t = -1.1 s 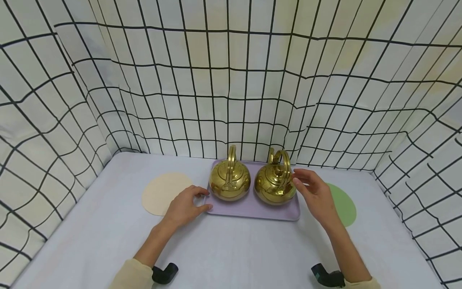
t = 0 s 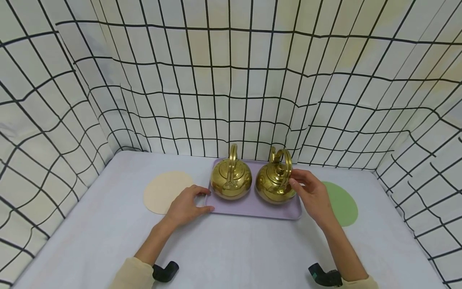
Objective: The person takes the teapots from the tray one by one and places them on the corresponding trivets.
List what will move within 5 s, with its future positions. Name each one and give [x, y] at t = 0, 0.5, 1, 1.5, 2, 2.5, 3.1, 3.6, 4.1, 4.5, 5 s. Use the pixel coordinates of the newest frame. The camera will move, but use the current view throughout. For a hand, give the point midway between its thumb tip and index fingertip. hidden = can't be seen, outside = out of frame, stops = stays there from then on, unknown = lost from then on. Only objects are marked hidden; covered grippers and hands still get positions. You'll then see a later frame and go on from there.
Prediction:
gold metal teapot: [276, 182] [276, 182] [276, 182] [276, 182] [276, 181] [276, 182] [278, 182] [282, 180] [286, 181] [289, 181] [293, 181]
right hand: [281, 176] [278, 177] [277, 176] [277, 174] [276, 173] [276, 173] [278, 174] [283, 172] [286, 173] [289, 173] [295, 173]

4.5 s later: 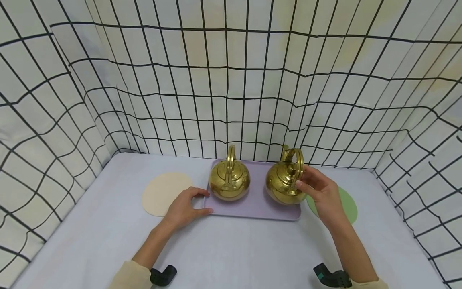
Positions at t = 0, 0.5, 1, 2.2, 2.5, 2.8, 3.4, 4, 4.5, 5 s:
gold metal teapot: [287, 181] [291, 182] [294, 182] [305, 183] [308, 183] [310, 183] [312, 184] [315, 185] [319, 185] [323, 186]
right hand: [287, 174] [293, 174] [296, 174] [307, 174] [309, 174] [311, 175] [314, 175] [317, 177] [321, 177] [326, 177]

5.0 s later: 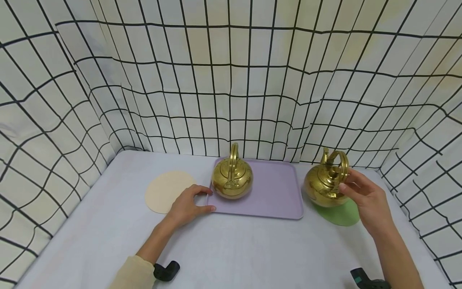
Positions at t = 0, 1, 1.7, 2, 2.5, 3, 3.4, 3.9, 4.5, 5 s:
gold metal teapot: [327, 185] [335, 187] [338, 191] [340, 193] stops
right hand: [329, 176] [339, 180] [342, 183] [344, 185] [347, 187] [351, 188] [352, 188] [353, 188] [361, 182] [354, 185]

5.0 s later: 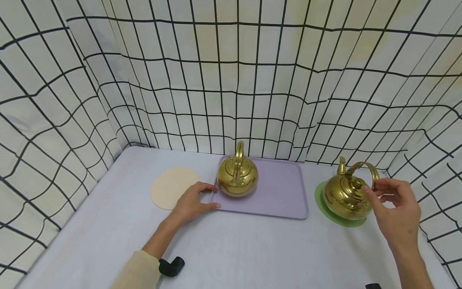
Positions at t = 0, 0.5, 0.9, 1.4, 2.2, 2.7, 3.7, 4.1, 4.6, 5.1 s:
right hand: [361, 186] [350, 188] [338, 187] [325, 189] [309, 192] [303, 192] [292, 198] [289, 201] [284, 209] [282, 214]

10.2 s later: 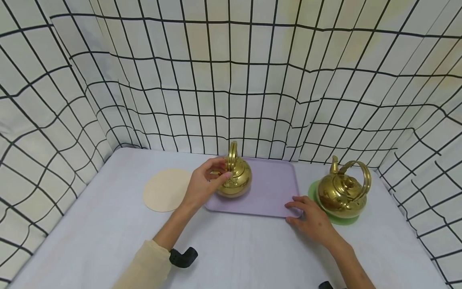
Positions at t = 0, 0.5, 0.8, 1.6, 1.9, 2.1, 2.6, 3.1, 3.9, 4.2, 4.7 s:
gold metal teapot: [232, 176] [232, 176] [232, 176] [232, 175] [232, 176] [231, 176] [229, 175] [225, 171] [219, 169] [216, 170] [212, 170]
left hand: [221, 168] [221, 167] [221, 167] [223, 167] [222, 166] [221, 165] [218, 164] [213, 159] [203, 157] [200, 157] [195, 157]

